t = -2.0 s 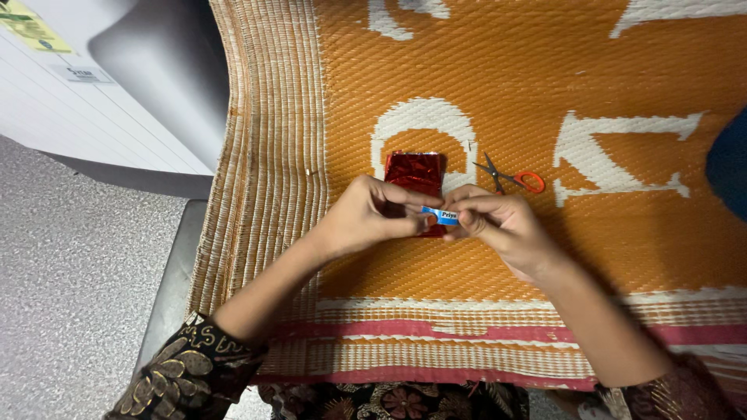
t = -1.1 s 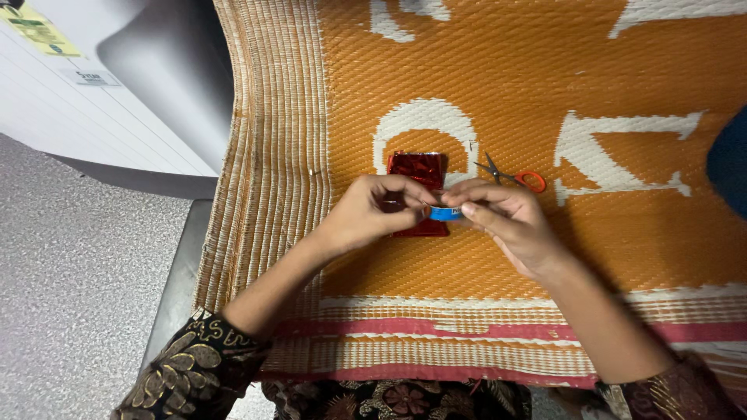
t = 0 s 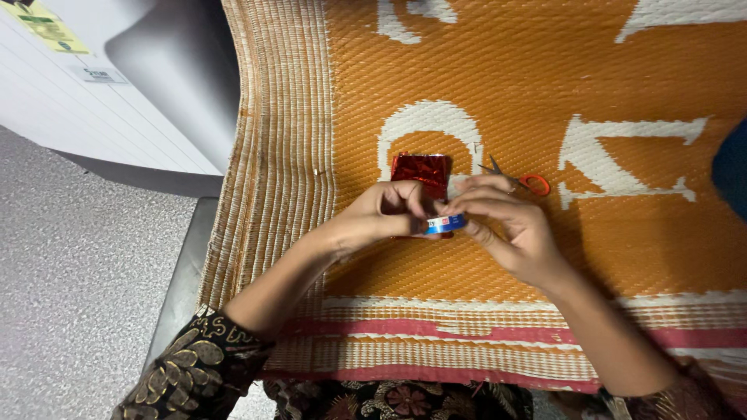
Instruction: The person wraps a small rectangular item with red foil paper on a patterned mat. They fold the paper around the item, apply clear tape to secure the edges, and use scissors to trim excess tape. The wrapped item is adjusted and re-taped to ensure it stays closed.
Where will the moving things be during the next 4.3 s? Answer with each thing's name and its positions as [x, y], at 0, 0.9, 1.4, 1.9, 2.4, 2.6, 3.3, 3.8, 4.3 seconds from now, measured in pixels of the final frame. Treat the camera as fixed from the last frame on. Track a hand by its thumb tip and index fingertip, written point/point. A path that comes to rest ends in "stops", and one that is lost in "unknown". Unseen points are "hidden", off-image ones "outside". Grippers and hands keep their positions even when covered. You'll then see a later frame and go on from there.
left hand: [419, 229]/[417, 223] [430, 221]/[413, 214] [429, 226]/[413, 225] [432, 240]/[411, 227] [422, 219]/[429, 212] [436, 219]/[444, 217] [433, 236]/[427, 240] [426, 226]/[435, 239] [429, 236]/[449, 236]
right hand: [460, 228]/[450, 217] [446, 232]/[443, 218] [452, 252]/[448, 234] [437, 249]/[440, 232] [444, 237]/[445, 217] [451, 229]/[455, 213] [443, 239]/[442, 225] [459, 223]/[456, 208] [470, 216]/[463, 202]

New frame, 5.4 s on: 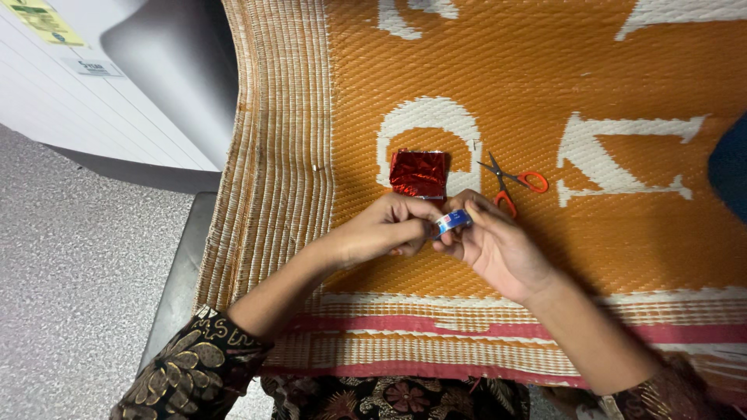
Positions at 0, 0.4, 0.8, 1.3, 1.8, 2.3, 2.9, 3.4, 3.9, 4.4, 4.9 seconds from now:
small tape roll with blue label: [452, 222] [446, 241] [433, 261] [429, 256] [438, 245] [441, 244] [449, 256] [454, 239] [451, 247] [447, 247] [446, 253]
left hand: [429, 234]/[447, 243] [435, 244]/[428, 256] [439, 249]/[429, 270] [432, 242]/[416, 269] [432, 235]/[421, 259] [431, 242]/[423, 260] [439, 253]/[451, 267] [431, 248]/[442, 263] [436, 251]/[433, 268] [427, 246]/[434, 265] [432, 257]/[429, 271]
right hand: [472, 203]/[455, 213] [454, 222]/[440, 240] [447, 245]/[438, 269] [442, 244]/[436, 263] [451, 232]/[442, 251] [454, 232]/[441, 249] [458, 234]/[451, 267] [468, 217]/[453, 256] [462, 234]/[445, 262] [464, 236]/[448, 264] [453, 247]/[442, 269]

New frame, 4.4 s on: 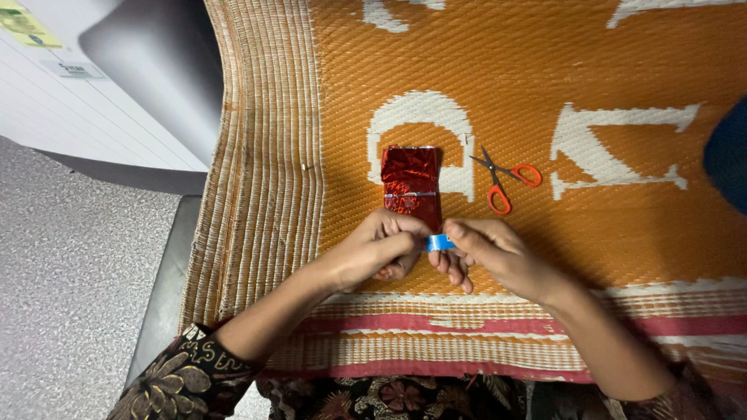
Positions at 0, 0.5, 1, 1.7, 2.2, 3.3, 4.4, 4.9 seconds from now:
small tape roll with blue label: [439, 243] [438, 249] [437, 246] [441, 241] [440, 242] [431, 251] [422, 265] [426, 260]
left hand: [419, 243]/[427, 262] [424, 253]/[421, 268] [421, 252]/[430, 264] [430, 247]/[434, 259] [431, 248]/[436, 262] [426, 255]/[431, 266] [419, 255]/[414, 271] [421, 251]/[418, 269]
right hand: [456, 232]/[441, 260] [445, 243]/[435, 265] [449, 237]/[438, 261] [433, 255]/[433, 252] [455, 226]/[441, 248] [438, 227]/[431, 249] [445, 258]/[418, 264] [443, 253]/[421, 272]

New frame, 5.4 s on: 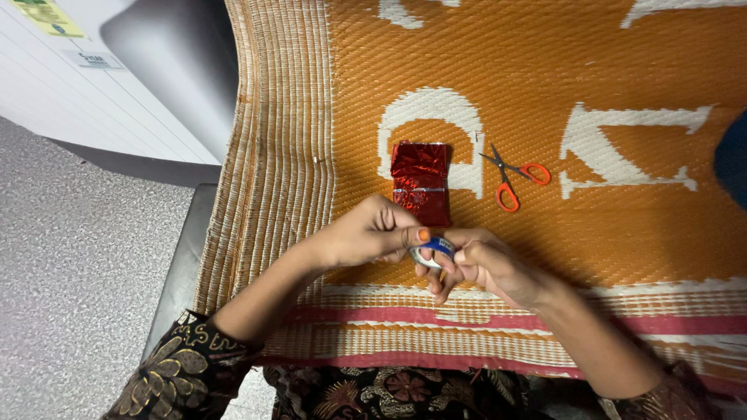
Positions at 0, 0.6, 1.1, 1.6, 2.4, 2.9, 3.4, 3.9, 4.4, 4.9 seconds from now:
small tape roll with blue label: [434, 251] [436, 252] [437, 241] [442, 245] [441, 250] [433, 269] [433, 269] [436, 263] [441, 268] [440, 256]
left hand: [425, 237]/[418, 261] [425, 245]/[423, 257] [424, 231]/[423, 251] [434, 233]/[438, 258] [426, 240]/[441, 262] [429, 261]/[439, 278] [427, 255]/[443, 277] [426, 247]/[428, 281] [426, 266]/[419, 274] [427, 255]/[428, 265]
right hand: [458, 256]/[423, 266] [453, 251]/[422, 263] [461, 247]/[440, 262] [457, 242]/[438, 263] [458, 254]/[442, 268] [444, 270]/[437, 285] [453, 272]/[436, 283] [465, 268]/[442, 284] [441, 269]/[435, 277] [452, 259]/[448, 274]

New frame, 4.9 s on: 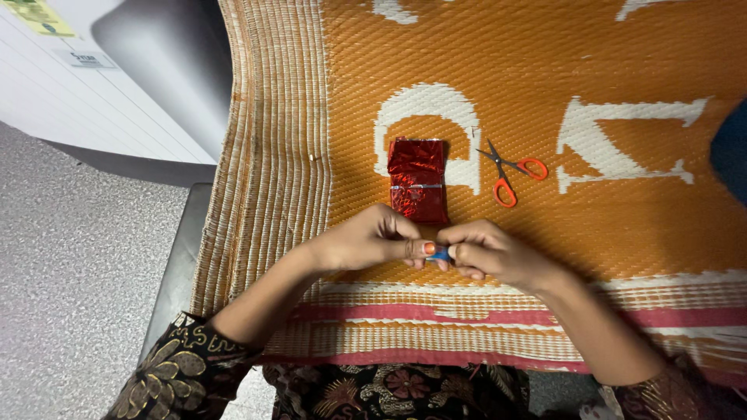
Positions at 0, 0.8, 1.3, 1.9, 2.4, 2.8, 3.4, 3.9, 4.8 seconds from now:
right hand: [451, 256]/[448, 271] [465, 248]/[459, 266] [460, 258]/[458, 271] [455, 261]/[451, 269] [459, 256]/[451, 271] [458, 255]/[443, 268] [455, 263]/[437, 268] [461, 263]/[441, 272] [454, 265]/[443, 272]

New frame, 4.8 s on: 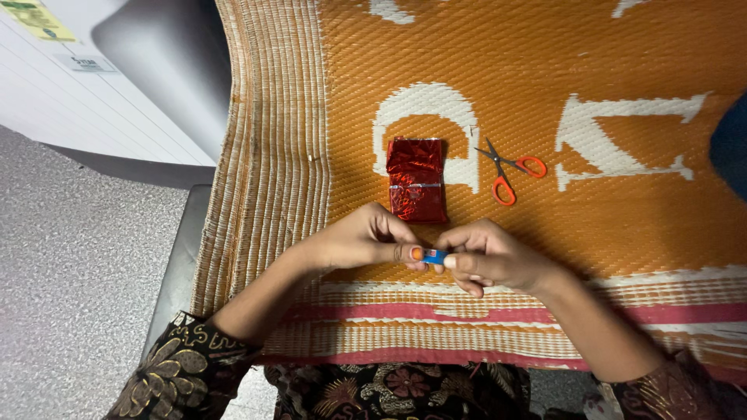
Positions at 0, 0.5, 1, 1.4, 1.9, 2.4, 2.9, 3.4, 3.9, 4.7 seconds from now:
small tape roll with blue label: [433, 257] [431, 262] [432, 264] [436, 251] [437, 253] [440, 252] [439, 249] [439, 245] stops
left hand: [417, 259]/[426, 258] [420, 266]/[422, 265] [416, 266]/[430, 254] [418, 255]/[413, 240] [419, 252]/[418, 242] [421, 249]/[419, 237] [422, 241]/[428, 234] [417, 232]/[433, 233] [429, 247]/[434, 221] [423, 230]/[438, 229]
right hand: [451, 264]/[440, 272] [438, 269]/[435, 275] [453, 270]/[437, 279] [445, 262]/[437, 267] [450, 262]/[446, 271] [459, 259]/[449, 271] [463, 259]/[453, 271] [469, 256]/[457, 269] [454, 259]/[443, 263] [462, 254]/[454, 266]

